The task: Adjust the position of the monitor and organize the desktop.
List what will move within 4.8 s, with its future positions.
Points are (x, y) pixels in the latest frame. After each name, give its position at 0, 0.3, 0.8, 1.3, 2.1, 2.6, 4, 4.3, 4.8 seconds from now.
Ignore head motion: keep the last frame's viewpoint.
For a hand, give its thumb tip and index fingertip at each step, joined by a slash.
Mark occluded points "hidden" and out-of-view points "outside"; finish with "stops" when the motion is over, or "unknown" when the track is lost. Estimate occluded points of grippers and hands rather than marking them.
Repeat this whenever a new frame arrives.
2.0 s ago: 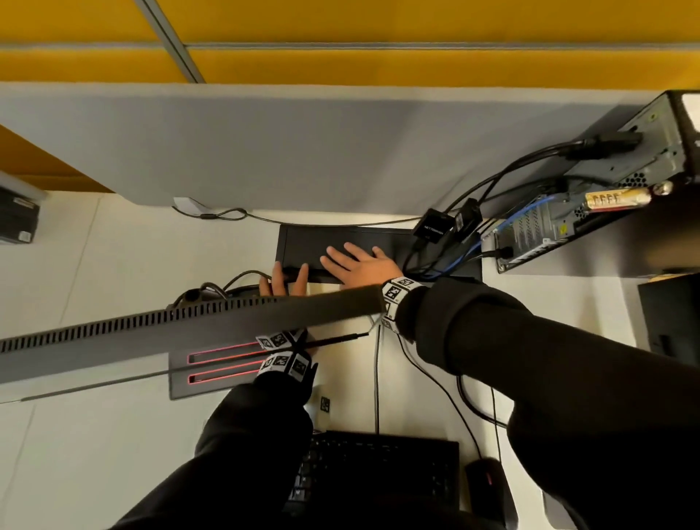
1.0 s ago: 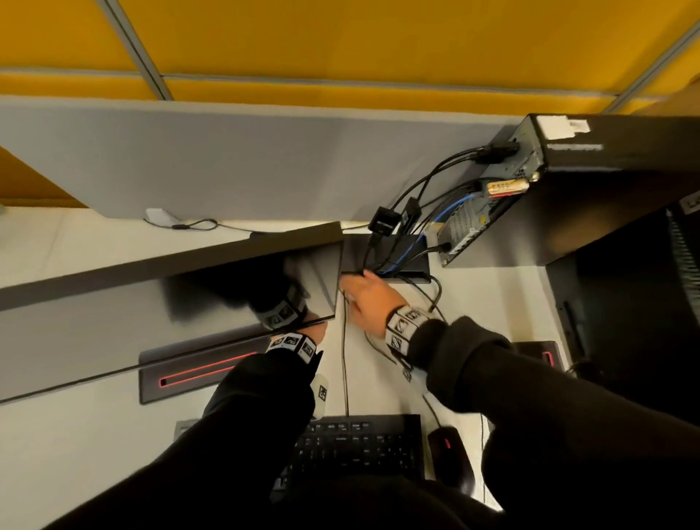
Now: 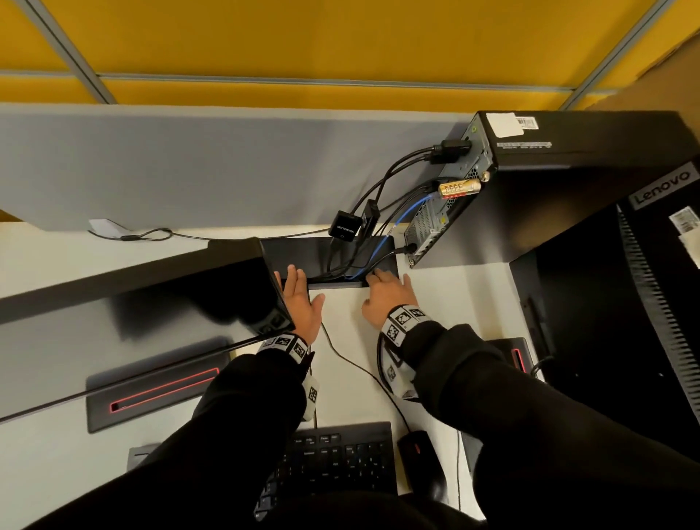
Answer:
black monitor with red-striped base: (109, 328) (109, 328) (109, 328) (60, 339) (50, 327) (56, 324) (154, 277) stops
black monitor with red-striped base: (618, 311) (618, 311) (618, 311) (618, 311) (618, 311) (618, 311) (618, 311) (618, 311) (680, 420)
left hand: (320, 292)/(299, 270) (325, 297)/(300, 275) (281, 347)/(262, 327) (222, 392)/(230, 342) (217, 383)/(225, 361) (226, 383)/(225, 341) (337, 440)/(345, 432) (428, 495)/(434, 480) outside/(563, 528)
right hand: (368, 300)/(369, 272) (375, 302)/(370, 271) (350, 307)/(344, 279) (346, 298)/(348, 273) (345, 310)/(339, 278) (328, 321)/(333, 301) (462, 450)/(454, 448) outside outside

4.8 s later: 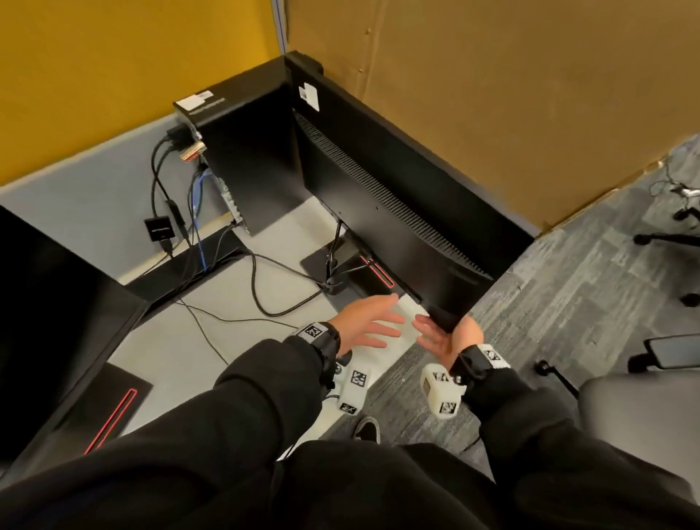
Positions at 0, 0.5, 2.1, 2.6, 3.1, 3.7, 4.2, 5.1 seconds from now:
black monitor with red-striped base: (44, 333) (44, 333) (44, 333) (44, 333) (44, 333) (44, 333) (44, 333) outside
black monitor with red-striped base: (394, 197) (330, 209) hidden (278, 209) (272, 201) (267, 208) stops
left hand: (397, 294)/(397, 302) (315, 302)/(338, 325) unknown
right hand: (452, 312)/(427, 308) (354, 313)/(336, 341) unknown

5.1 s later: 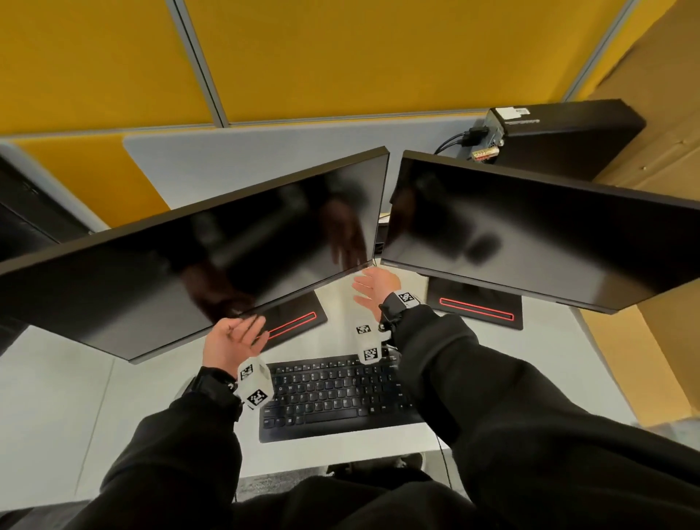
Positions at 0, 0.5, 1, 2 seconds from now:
black keyboard: (355, 393) (354, 385) (326, 382) (328, 384)
left hand: (244, 324)/(248, 322) (272, 366)/(270, 381) (253, 366)/(251, 378) (394, 359)/(383, 336)
right hand: (363, 275)/(358, 273) (443, 354)/(451, 351) (419, 345)/(420, 346) (473, 373)/(483, 356)

